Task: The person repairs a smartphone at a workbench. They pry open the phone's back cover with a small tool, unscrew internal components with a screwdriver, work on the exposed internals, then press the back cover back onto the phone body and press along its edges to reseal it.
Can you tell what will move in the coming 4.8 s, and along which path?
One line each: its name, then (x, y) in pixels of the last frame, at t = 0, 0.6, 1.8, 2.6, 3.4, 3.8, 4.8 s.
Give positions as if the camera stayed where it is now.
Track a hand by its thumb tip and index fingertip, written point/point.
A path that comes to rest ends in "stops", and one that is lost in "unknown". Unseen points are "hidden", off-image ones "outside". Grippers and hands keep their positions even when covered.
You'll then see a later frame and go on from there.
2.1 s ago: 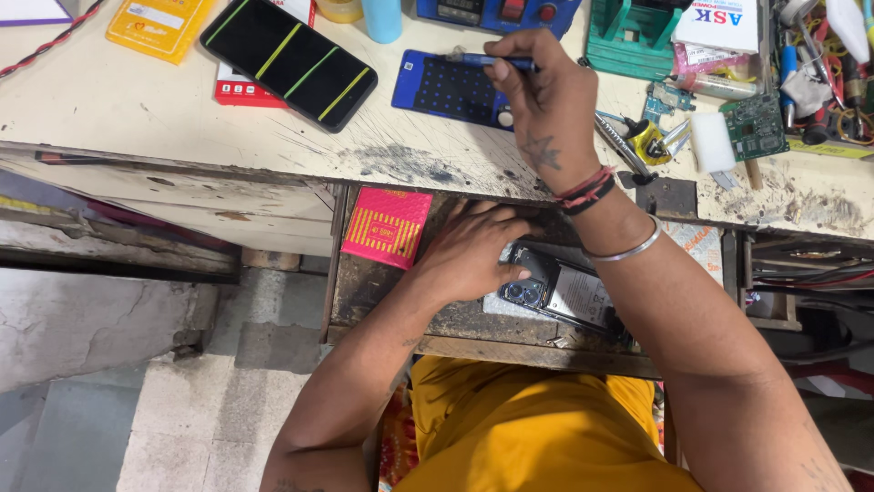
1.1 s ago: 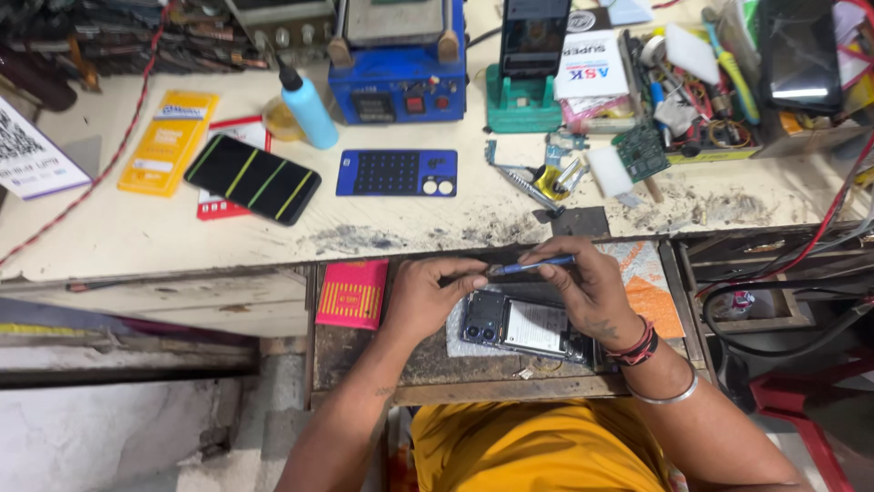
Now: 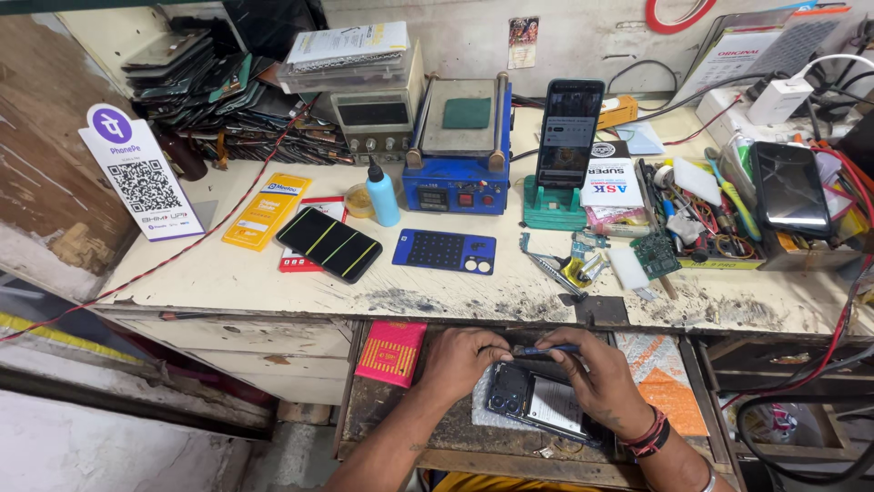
blue precision screwdriver: (537, 350) (553, 348) (539, 356) (521, 356) (520, 354) (520, 354) (516, 361)
left hand: (510, 356)/(505, 347) (516, 355)/(510, 335) (512, 371)/(518, 363) (508, 379)/(521, 362) (502, 379)/(513, 353) stops
right hand: (554, 355)/(550, 341) (564, 350)/(567, 332) (544, 354)/(553, 331) (525, 374)/(511, 338) (514, 374)/(503, 338) (512, 375)/(505, 334) (523, 371)/(520, 344)

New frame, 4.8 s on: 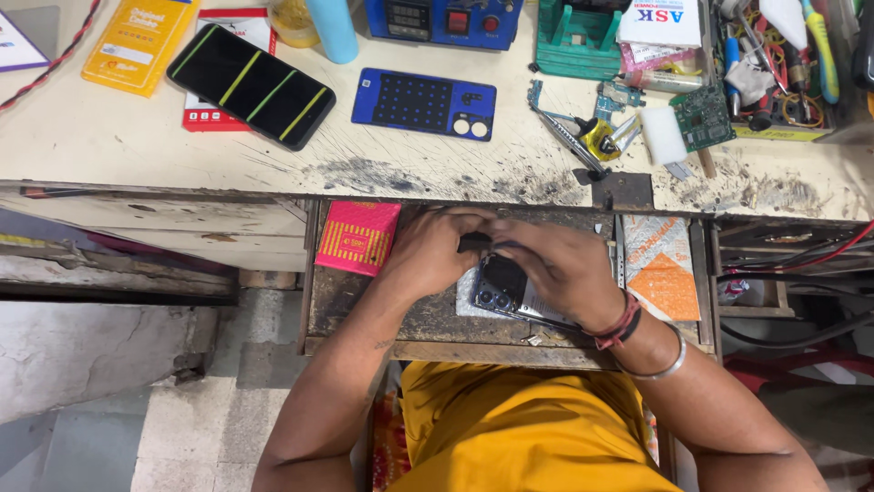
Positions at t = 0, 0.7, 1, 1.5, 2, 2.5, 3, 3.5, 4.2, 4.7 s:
blue precision screwdriver: (503, 243) (518, 129) (542, 145) stops
yellow glue tube with black nozzle: (597, 138) (597, 138) (597, 138) (597, 138) (628, 127) (536, 292) (503, 330) (510, 336) (554, 322) (551, 333)
left hand: (477, 256)/(492, 227) (481, 256)/(494, 232) (470, 256)/(484, 235) (463, 260)/(475, 239) (471, 267)/(481, 245) (526, 338)/(522, 272) (492, 330)/(499, 297) (502, 335)/(511, 313) (527, 347)/(522, 318) (525, 336)/(516, 323)
right hand: (506, 251)/(507, 223) (542, 194)/(521, 173) outside (634, 299)/(617, 291) (635, 160)/(636, 151) (540, 311)/(544, 299) (525, 340)/(531, 317) (532, 339)/(529, 324) (550, 333)/(554, 319) (549, 339)/(558, 331)

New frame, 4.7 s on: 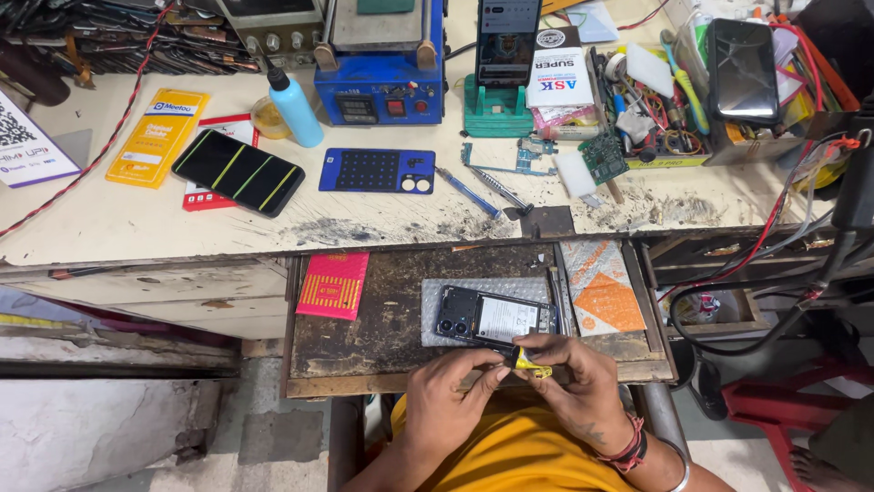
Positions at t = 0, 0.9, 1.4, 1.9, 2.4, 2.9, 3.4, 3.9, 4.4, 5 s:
yellow glue tube with black nozzle: (527, 362) (527, 371) (526, 374) (549, 373) (550, 369) (555, 374) (544, 386) (541, 389) (547, 383) (550, 382)
left hand: (503, 367)/(494, 356) (490, 364)/(493, 352) (491, 363)/(490, 353) (503, 377)/(503, 365) (512, 383)/(513, 372) (513, 383)/(515, 373) (506, 387)/(506, 378) stops
right hand: (531, 372)/(537, 362) (530, 382)/(538, 371) (533, 386)/(540, 372) (548, 392)/(563, 374) (556, 388)/(565, 365) (563, 390)/(573, 374) (554, 381)/(564, 384) (553, 385)/(562, 387) (558, 397)/(566, 383) (557, 400)/(568, 382)

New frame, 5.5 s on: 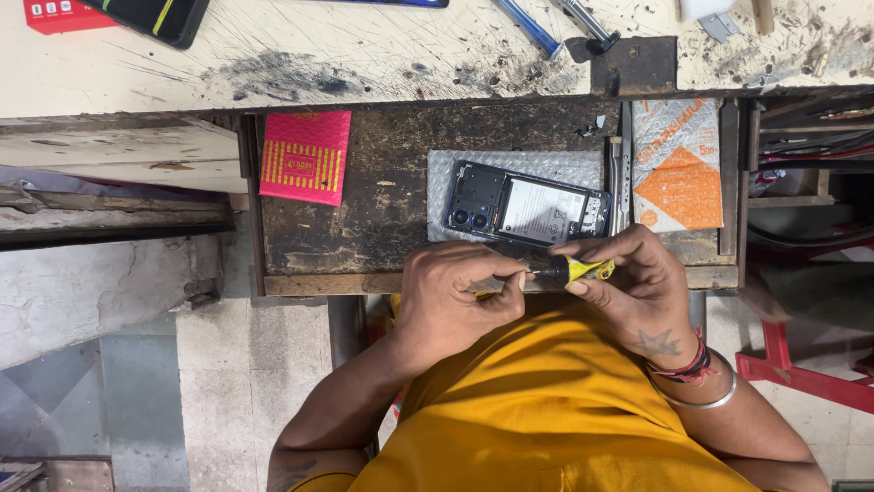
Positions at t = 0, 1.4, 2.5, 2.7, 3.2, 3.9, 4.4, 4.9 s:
yellow glue tube with black nozzle: (575, 271) (602, 250) (607, 220) (606, 212) (575, 203) (533, 194) (530, 190) (535, 187)
left hand: (520, 276)/(520, 269) (501, 258)/(511, 248) (412, 191)/(409, 180) (419, 198)/(409, 174) (476, 262)/(477, 159) (502, 258)/(500, 159) (504, 257)/(506, 154) (507, 256)/(507, 154)
right hand: (577, 284)/(595, 263) (595, 264)/(609, 243) (594, 239)/(603, 201) (587, 237)/(584, 196) (564, 229)/(555, 192) (524, 223)/(520, 186) (522, 222)/(524, 186) (526, 218)/(528, 187)

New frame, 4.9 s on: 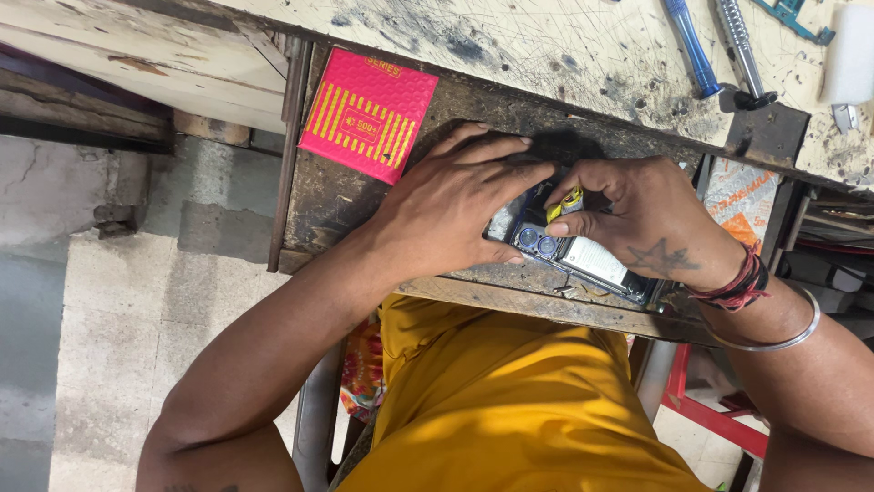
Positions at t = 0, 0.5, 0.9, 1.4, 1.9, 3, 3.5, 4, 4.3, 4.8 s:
yellow glue tube with black nozzle: (564, 205) (570, 198) (574, 188) (578, 179) (589, 179) (606, 193) (617, 200) (624, 207) (629, 209) (634, 215)
left hand: (514, 266)/(545, 163) (514, 267)/(550, 162) (516, 267)/(551, 157) (515, 265)/(551, 152) (512, 263)/(548, 152) (505, 258)/(539, 156) (502, 256)/(532, 157) (498, 256)/(530, 158) (495, 255)/(527, 155) (491, 252)/(521, 154)
right hand: (547, 234)/(555, 203) (553, 226)/(562, 198) (556, 213)/(567, 190) (560, 202)/(569, 177) (570, 203)/(579, 180) (587, 217)/(596, 198) (598, 222)/(604, 203) (607, 231)/(613, 208) (614, 234)/(620, 213) (617, 237)/(626, 217)

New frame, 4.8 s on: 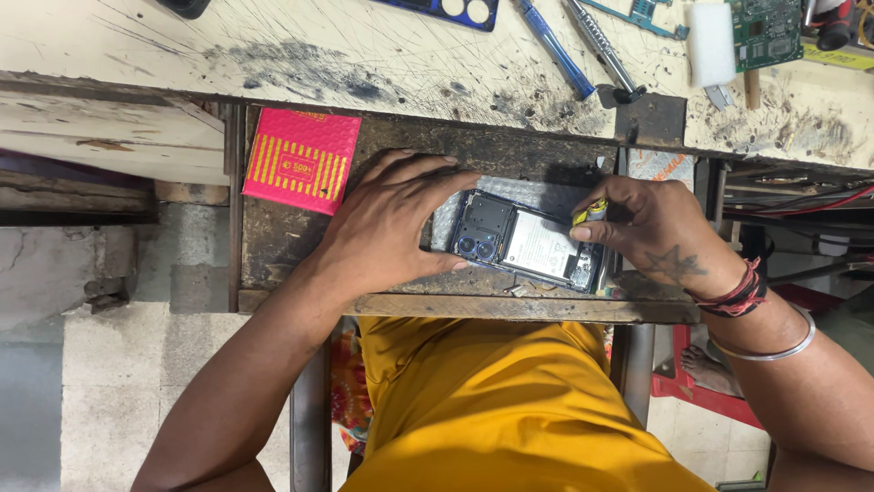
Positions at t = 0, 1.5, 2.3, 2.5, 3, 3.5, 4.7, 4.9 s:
yellow glue tube with black nozzle: (589, 213) (618, 229) (627, 243) (626, 247) (623, 260) (620, 277) (607, 293) (599, 290)
left hand: (460, 268)/(471, 173) (447, 271)/(460, 174) stops
right hand: (576, 236)/(583, 216) (606, 252)/(611, 234) (614, 266)/(620, 246) (612, 269)/(617, 248) (608, 282)/(615, 260) (607, 301)/(614, 280) (594, 315)/(598, 291) (589, 312)/(593, 291)

